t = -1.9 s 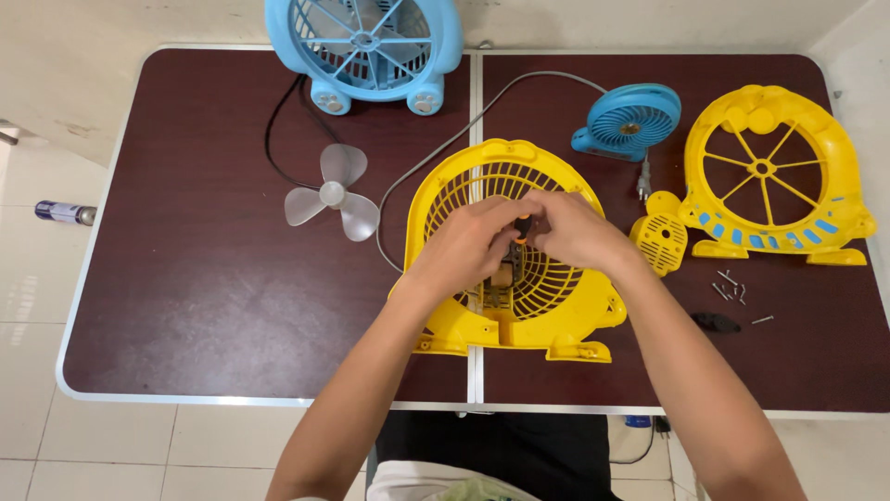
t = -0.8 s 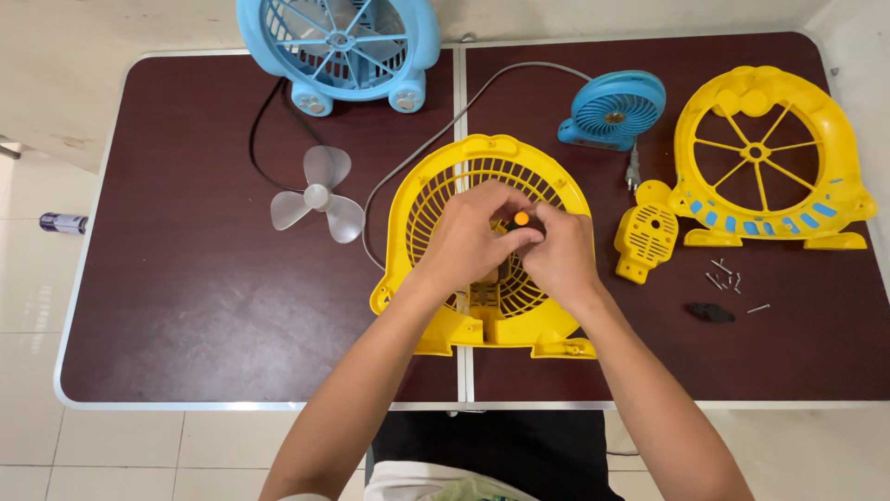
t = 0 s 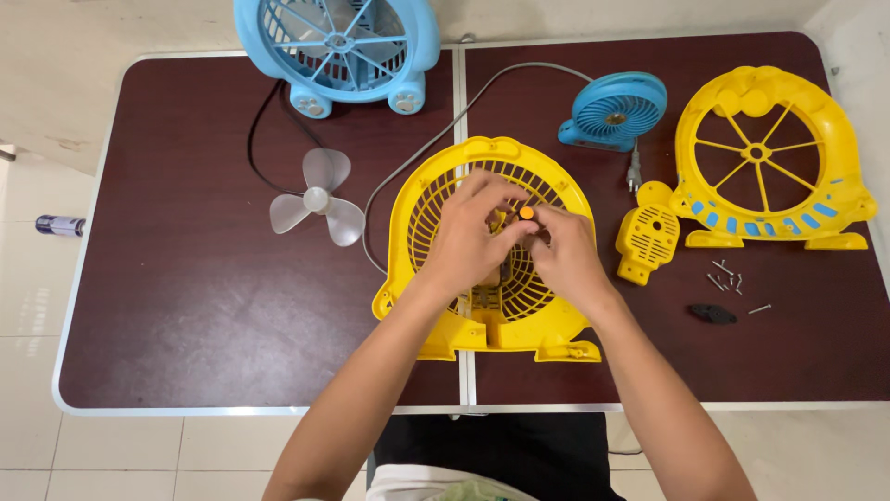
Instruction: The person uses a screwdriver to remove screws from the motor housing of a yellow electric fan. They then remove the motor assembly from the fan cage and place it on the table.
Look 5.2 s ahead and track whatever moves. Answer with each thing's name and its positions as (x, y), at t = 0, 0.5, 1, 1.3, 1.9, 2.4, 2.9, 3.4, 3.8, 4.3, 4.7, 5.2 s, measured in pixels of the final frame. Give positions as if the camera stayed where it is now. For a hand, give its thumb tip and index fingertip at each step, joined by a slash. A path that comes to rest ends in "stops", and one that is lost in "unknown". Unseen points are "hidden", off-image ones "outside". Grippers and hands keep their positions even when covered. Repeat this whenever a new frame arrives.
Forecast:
left hand: (528, 228)/(522, 197) (535, 236)/(543, 218) (536, 235)/(515, 213) (535, 234)/(513, 211) (527, 242)/(516, 217) (516, 236)/(523, 210) (519, 238)/(514, 218) (518, 235)/(512, 216) (516, 241)/(517, 226) (511, 244)/(519, 226) (512, 243)/(513, 233) (513, 243)/(510, 227)
right hand: (530, 236)/(529, 226) (523, 245)/(517, 217) (517, 235)/(524, 227) (519, 234)/(534, 226) (551, 232)/(510, 204) (504, 222)/(531, 219) (514, 230)/(517, 212) (517, 235)/(507, 206) (510, 227)/(532, 219) (536, 233)/(495, 215) (505, 219)/(526, 211) (526, 234)/(500, 216)

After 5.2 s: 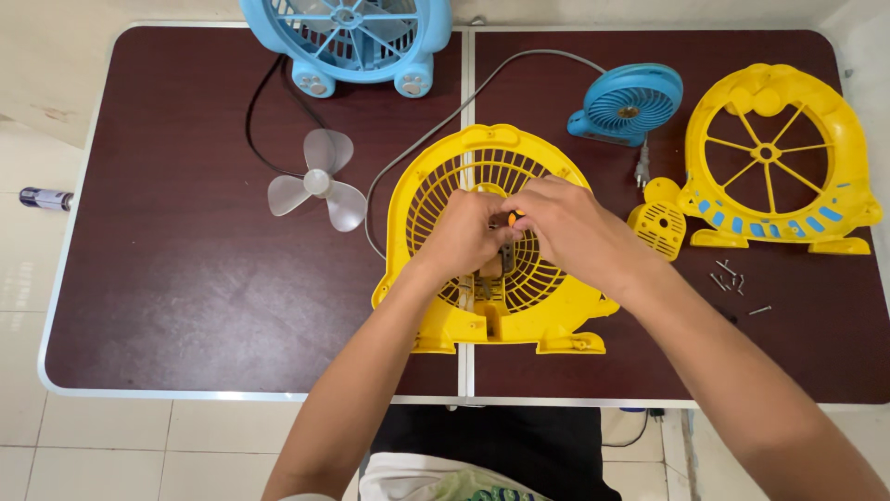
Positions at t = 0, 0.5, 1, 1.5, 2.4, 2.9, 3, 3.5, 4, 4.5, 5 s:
black and orange screwdriver: (513, 220) (534, 218) (518, 217) (528, 219) (525, 219) stops
left hand: (519, 235)/(517, 218) (527, 238)/(530, 215) (518, 235)/(512, 218) (517, 239)/(521, 224) (514, 240)/(520, 230) (509, 239)/(516, 232) (511, 239)/(515, 232) (518, 236)/(509, 233) (512, 236)/(515, 232) stops
right hand: (534, 226)/(509, 206) (524, 215)/(537, 205) (528, 227)/(511, 207) (516, 210)/(538, 207) (518, 219)/(531, 203) (532, 221)/(515, 201) (530, 226)/(519, 205) (514, 218)/(533, 206) (506, 222)/(535, 219) (539, 225)/(533, 201) (516, 234)/(542, 221)

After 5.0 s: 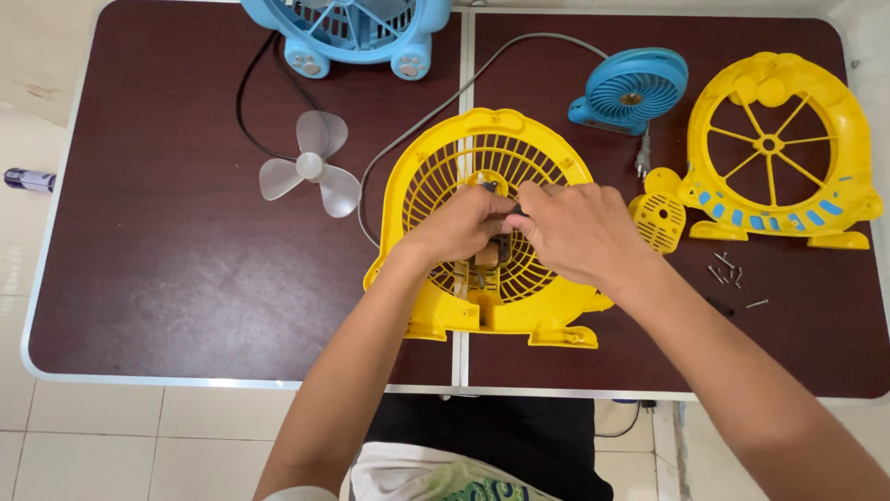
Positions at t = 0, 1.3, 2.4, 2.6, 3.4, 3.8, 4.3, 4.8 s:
right hand: (512, 222)/(538, 209) (509, 195)/(541, 197) (524, 220)/(501, 198) (496, 214)/(532, 193) (533, 223)/(506, 209) (506, 198)/(528, 192) (525, 216)/(488, 202) (508, 209)/(522, 190)

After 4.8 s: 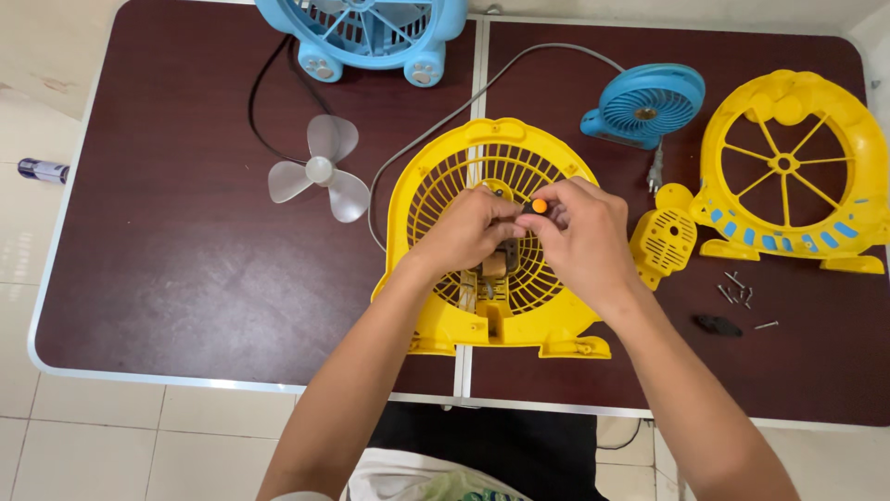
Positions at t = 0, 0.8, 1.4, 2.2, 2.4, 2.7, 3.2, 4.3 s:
left hand: (524, 233)/(518, 229) (530, 237)/(510, 220) (529, 229)/(513, 220) (520, 226)/(534, 215) (520, 229)/(527, 211) (521, 235)/(524, 219) (530, 233)/(531, 208) (522, 234)/(531, 220)
right hand: (523, 218)/(538, 199) (522, 227)/(522, 208) (520, 215)/(533, 196) (525, 210)/(545, 191) (527, 207)/(539, 194) (533, 220)/(510, 203) (539, 215)/(528, 197) (542, 223)/(516, 206)

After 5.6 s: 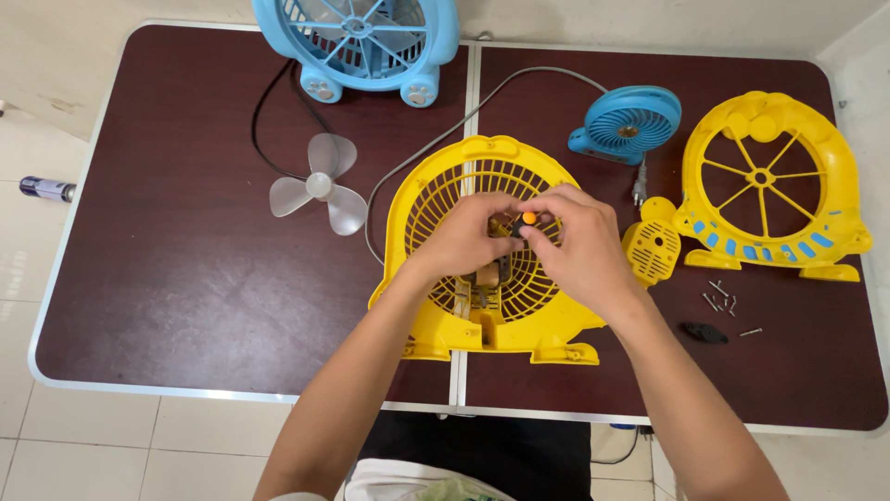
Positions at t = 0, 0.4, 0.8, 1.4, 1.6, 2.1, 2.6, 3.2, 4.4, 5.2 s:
black and orange screwdriver: (521, 225) (521, 223) (528, 228) (526, 227) (523, 222) (496, 208) (490, 207) (470, 192) (477, 223) (481, 237)
left hand: (521, 245)/(525, 217) (522, 240)/(512, 225) (519, 241)/(529, 223) (520, 244)/(532, 212) (517, 240)/(520, 220) (495, 226)/(492, 203) (491, 225)/(486, 206) (475, 208)/(473, 187) (466, 235)/(473, 220) (466, 264)/(468, 237)
right hand: (524, 232)/(521, 209) (518, 230)/(539, 208) (543, 239)/(525, 212) (530, 230)/(530, 208) (548, 229)/(533, 196) (505, 250)/(502, 239) (510, 254)/(507, 245) (492, 244)/(491, 228) (505, 255)/(488, 240) (502, 265)/(478, 236)

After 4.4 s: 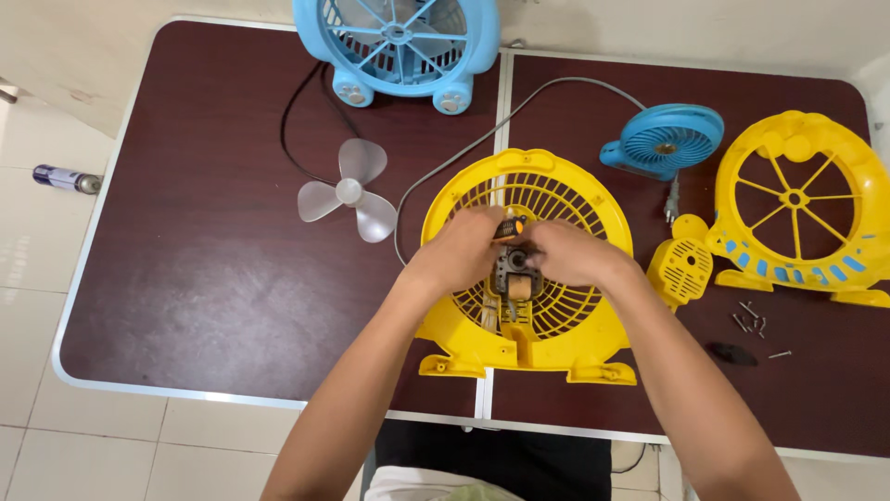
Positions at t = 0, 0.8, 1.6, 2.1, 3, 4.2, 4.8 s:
black and orange screwdriver: (508, 230) (509, 244) (508, 252) (507, 257) (510, 265) (513, 267) (511, 229)
left hand: (496, 241)/(503, 227) (493, 270)/(495, 242) (495, 268)/(505, 244) (489, 266)/(507, 250) (487, 265)/(503, 258) (512, 277)/(505, 264) (518, 250)/(522, 219)

